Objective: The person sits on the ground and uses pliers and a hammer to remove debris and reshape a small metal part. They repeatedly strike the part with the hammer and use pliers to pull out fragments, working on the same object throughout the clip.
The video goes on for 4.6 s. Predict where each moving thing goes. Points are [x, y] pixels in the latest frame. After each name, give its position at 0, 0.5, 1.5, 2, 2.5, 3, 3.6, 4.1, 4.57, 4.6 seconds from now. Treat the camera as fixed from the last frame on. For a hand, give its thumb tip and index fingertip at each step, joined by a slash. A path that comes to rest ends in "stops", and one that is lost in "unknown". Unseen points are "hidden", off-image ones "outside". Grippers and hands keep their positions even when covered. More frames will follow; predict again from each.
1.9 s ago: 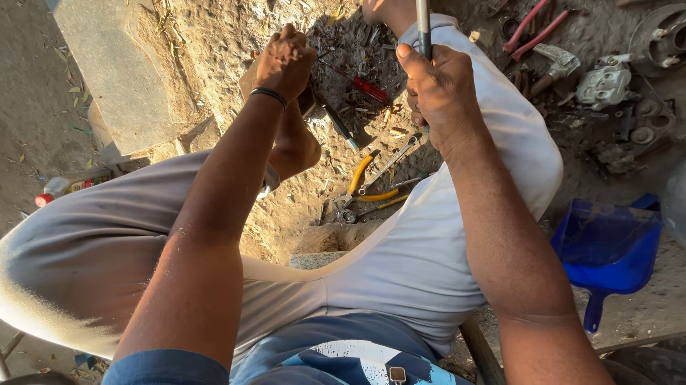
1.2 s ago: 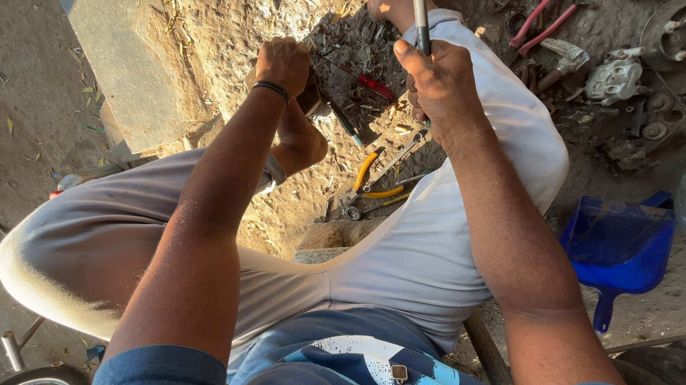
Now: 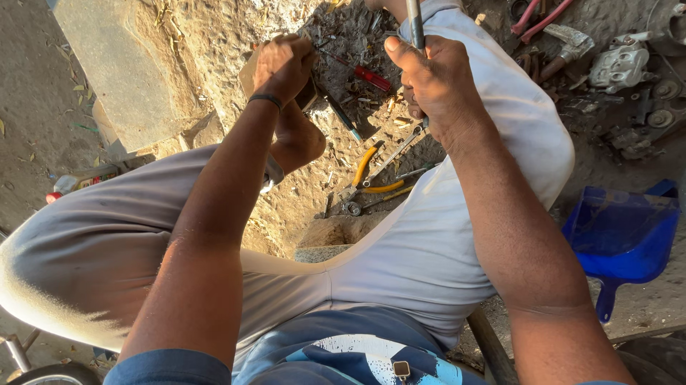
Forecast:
dark teal steel chisel: [342, 117] [342, 117] [342, 117] [342, 117] [342, 117] [342, 117] [345, 117] [350, 99] [356, 77] [356, 58]
rusty square metal part: [307, 75] [304, 72] [294, 65] [303, 63] [299, 69] [295, 67] [300, 75] stops
left hand: [311, 51]/[308, 56] [304, 56]/[294, 38] [278, 12]/[281, 21] [310, 70]/[305, 22] [311, 55]/[278, 47] [300, 40]/[274, 45] [339, 139]/[335, 140] [350, 122]/[355, 117] [353, 78]/[359, 72] [353, 68]/[358, 63]
right hand: [389, 44]/[414, 70] [389, 46]/[414, 73] [384, 52]/[407, 77] [381, 54]/[408, 78] [386, 53]/[411, 77] [381, 56]/[405, 80] [388, 50]/[410, 73] [387, 48]/[412, 73] [393, 41]/[415, 65] [394, 41]/[417, 64]

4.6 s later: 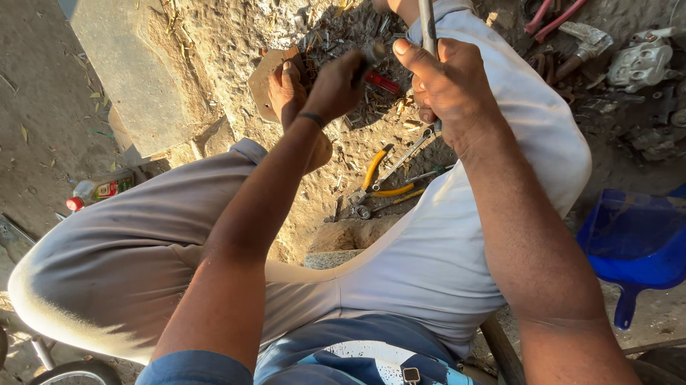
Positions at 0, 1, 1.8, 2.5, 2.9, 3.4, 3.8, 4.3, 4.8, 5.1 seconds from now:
metal-handled hammer: [429, 30] [436, 29] [437, 16] [415, 39] [405, 49] [436, 22] [430, 27] [403, 40] [355, 91] [413, 55]
dark teal steel chisel: [364, 64] [303, 13] [293, 8] [286, 4] [311, 30] [284, 26] [299, 28] [302, 36] [301, 40] [275, 43]
left hand: [361, 72]/[367, 68] outside unknown
right hand: [403, 49]/[426, 72] [407, 47]/[432, 71] [408, 45]/[406, 65] outside [395, 88]/[403, 108] [414, 56]/[430, 86] [406, 64]/[421, 93] [403, 95]/[410, 113] [363, 110]/[378, 135] [399, 103]/[414, 128]

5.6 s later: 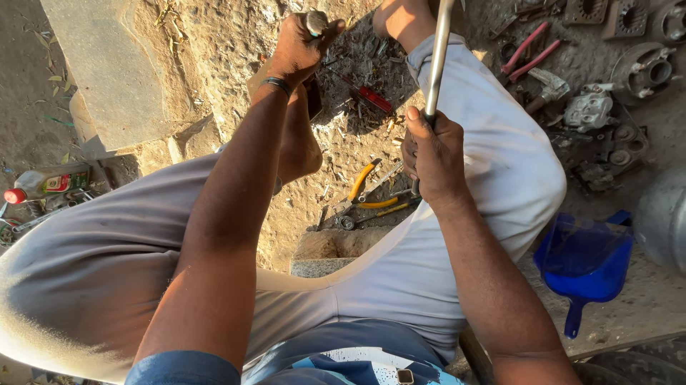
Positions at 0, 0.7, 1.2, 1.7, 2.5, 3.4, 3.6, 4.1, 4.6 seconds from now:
metal-handled hammer: [436, 75] [502, 71] [385, 48] [430, 34] [408, 74] [424, 70] [428, 68] [429, 68] [376, 75]
dark teal steel chisel: [315, 28] [327, 22] [304, 24] [311, 7] [303, 55] hidden hidden hidden hidden
rusty square metal part: [312, 91] [312, 91] [312, 91] [312, 91] [312, 91] [312, 91] [312, 91] [305, 77] [319, 20]
left hand: [341, 22]/[327, 40] [348, 20]/[336, 25] [328, 15]/[323, 25] outside/[321, 2] [277, 10]/[278, 18] [305, 31]/[297, 39] [324, 38]/[309, 29] [296, 88]/[295, 59] [330, 24]/outside
right hand: [413, 113]/[421, 137] [632, 1]/[574, 55] [385, 95]/[396, 116] [418, 62]/[421, 86] [392, 104]/[402, 120] [403, 85]/[417, 100] [405, 83]/[419, 100] [404, 82]/[419, 98] [370, 105]/[384, 99]

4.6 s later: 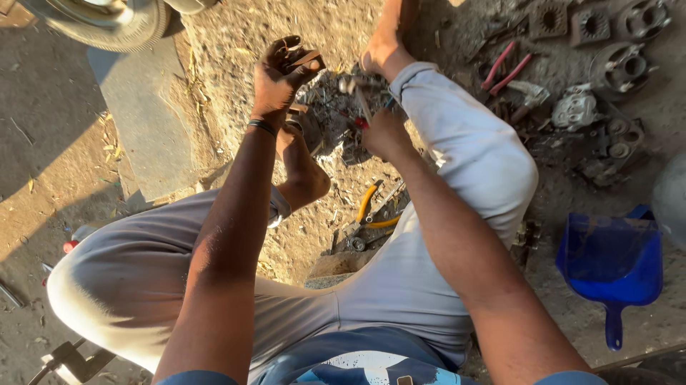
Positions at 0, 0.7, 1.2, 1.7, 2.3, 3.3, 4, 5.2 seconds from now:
metal-handled hammer: [363, 105] [340, 172] stops
rusty square metal part: [298, 62] [129, 211] [204, 102] [182, 114] [237, 134] [239, 150] [231, 154] [232, 145]
left hand: [314, 67]/[297, 38] [105, 99]/[195, 73] [207, 52]/[293, 49] [191, 65]/[284, 53] [259, 74]/[313, 81] [279, 84]/[302, 41] [278, 85]/[298, 41] [274, 83]/[318, 101]
right hand: [362, 131]/[375, 125] [360, 138]/[365, 129] [379, 124]/[379, 109] [292, 133]/[300, 78] [309, 145]/[325, 113] [303, 162]/[311, 101] [299, 160]/[303, 109] [288, 162]/[286, 105]

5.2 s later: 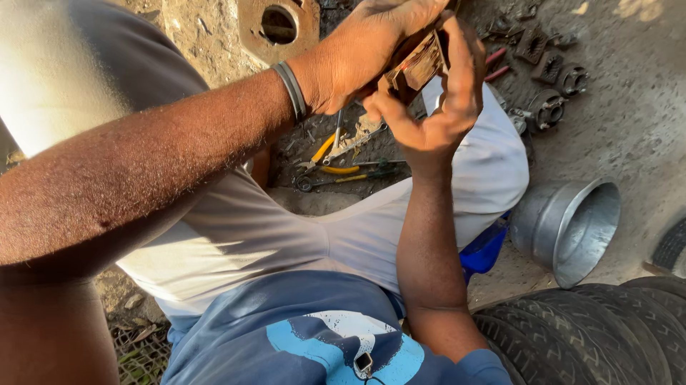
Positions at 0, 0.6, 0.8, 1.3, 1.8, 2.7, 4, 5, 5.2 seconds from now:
rusty square metal part: [416, 64] [402, 69] [394, 72] [407, 48] [427, 5] outside outside [351, 0] outside
yellow-handled pliers: [324, 161] [324, 161] [324, 161] [324, 161] [320, 162] [332, 110] [466, 82] [422, 85] [407, 91]
left hand: outside/[440, 37] [411, 22]/[409, 66] [408, 22]/[406, 68] outside/[412, 48] [406, 1]/[392, 39] outside outside outside outside
right hand: [380, 95]/[447, 33] [392, 80]/[428, 33] [397, 72]/[422, 37] [442, 61]/[449, 13] [312, 146]/[303, 125] [333, 117]/[332, 101] [407, 97]/[438, 118] [417, 119]/[410, 96] [405, 124]/[384, 109]

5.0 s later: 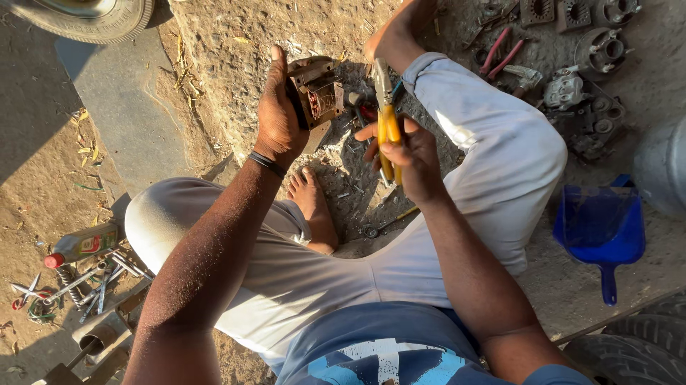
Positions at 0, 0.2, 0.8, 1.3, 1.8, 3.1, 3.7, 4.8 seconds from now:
rusty square metal part: [316, 92] [310, 90] [292, 91] [296, 90] [307, 84] [306, 80] [296, 75] [308, 74]
yellow-handled pliers: [387, 120] [373, 131] [345, 160] [340, 153] [353, 140] [350, 157] [346, 149] [353, 148]
left hand: [271, 62]/[286, 48] [263, 54]/[299, 47] [238, 42]/[309, 51] [253, 42]/[291, 48] [280, 52]/[310, 70] [267, 51]/[293, 51] [252, 44]/[289, 52] [276, 46]/[302, 50]
right hand: [385, 148]/[374, 134] [371, 159]/[356, 154] [368, 179]/[354, 192] [338, 180]/[352, 181] [354, 167]/[352, 166] [355, 174]/[341, 179] [348, 169]/[335, 179] [341, 170]/[345, 181]

